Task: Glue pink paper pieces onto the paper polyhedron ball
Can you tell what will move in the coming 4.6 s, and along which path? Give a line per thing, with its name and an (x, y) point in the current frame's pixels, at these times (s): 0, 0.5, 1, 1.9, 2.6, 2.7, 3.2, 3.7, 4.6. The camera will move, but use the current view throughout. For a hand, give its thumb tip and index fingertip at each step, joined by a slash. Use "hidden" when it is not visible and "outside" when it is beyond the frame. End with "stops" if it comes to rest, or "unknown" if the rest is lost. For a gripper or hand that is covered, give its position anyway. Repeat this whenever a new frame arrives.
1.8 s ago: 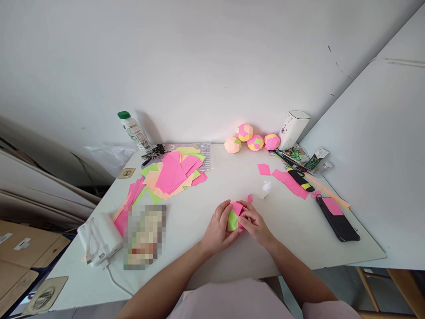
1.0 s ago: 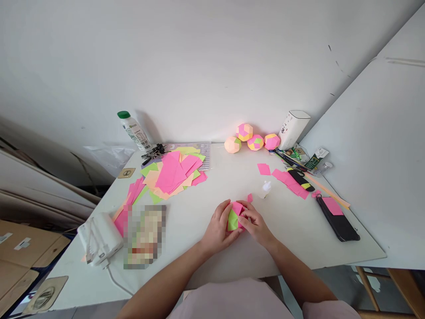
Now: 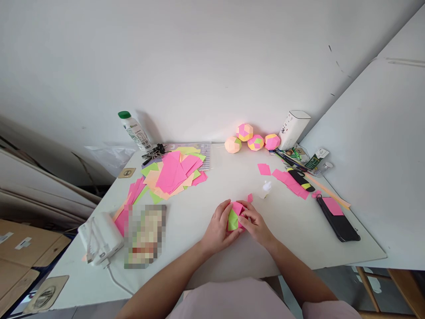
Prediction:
right hand: (239, 216)/(241, 226) (239, 216)/(242, 226) (239, 216)/(242, 225) (239, 216)/(241, 226) (239, 216)/(241, 226) (239, 216)/(241, 226) (238, 215)/(241, 225) (241, 209)/(241, 218) (243, 208)/(242, 216)

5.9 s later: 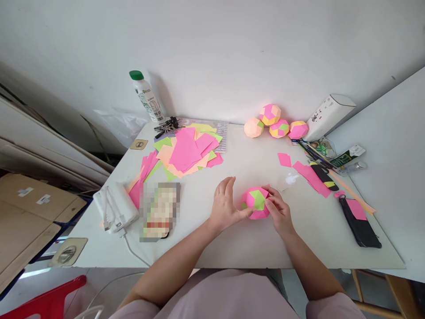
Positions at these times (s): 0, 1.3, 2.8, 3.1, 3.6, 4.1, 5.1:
pink and green paper polyhedron ball: (256, 203) (246, 196) (251, 203) (254, 205) (254, 206) (252, 204) (253, 208)
left hand: (255, 210)/(238, 178) (250, 211)/(246, 181) (254, 213)/(248, 185) (256, 218)/(256, 190) (260, 225)/(256, 193) (256, 217)/(251, 188) (257, 213)/(252, 189)
right hand: (267, 200)/(264, 207) (252, 197)/(248, 201) (255, 207)/(252, 209) (254, 207)/(253, 209) (251, 211)/(255, 217) (248, 215)/(254, 218) (256, 205)/(255, 206)

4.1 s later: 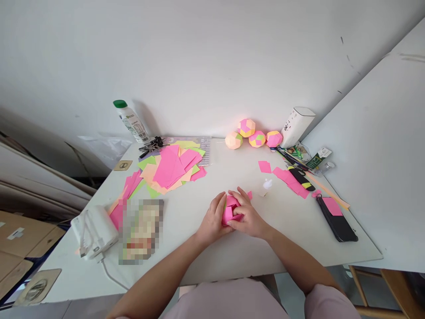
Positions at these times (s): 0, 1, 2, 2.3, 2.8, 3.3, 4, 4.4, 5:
pink and green paper polyhedron ball: (231, 211) (231, 214) (230, 214) (228, 214) (229, 215) (230, 217) (231, 219) stops
small white glue bottle: (266, 187) (266, 187) (265, 188) (262, 207) (254, 211) (254, 210) stops
left hand: (237, 223)/(228, 196) (235, 219)/(231, 197) (230, 211)/(228, 196) (230, 212)/(227, 195) (232, 217)/(228, 197) (234, 220)/(229, 198) (235, 222)/(232, 201) stops
right hand: (228, 222)/(234, 225) (234, 211)/(233, 212) (262, 195)/(264, 183) (262, 212)/(263, 201) (253, 211)/(255, 205) (253, 205)/(257, 202) (253, 201)/(258, 200) stops

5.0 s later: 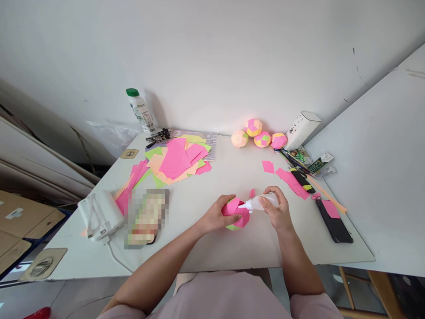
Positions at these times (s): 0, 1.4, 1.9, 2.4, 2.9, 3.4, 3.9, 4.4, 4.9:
small white glue bottle: (262, 202) (263, 200) (263, 199) (263, 198) (291, 185) (279, 189) stops
right hand: (260, 197)/(264, 195) (262, 193)/(266, 194) (264, 192)/(265, 193) (268, 194)/(266, 192) (283, 191)/(287, 180) (271, 192)/(279, 184) (250, 204)/(246, 199) (243, 209)/(242, 213) (243, 211)/(245, 217)

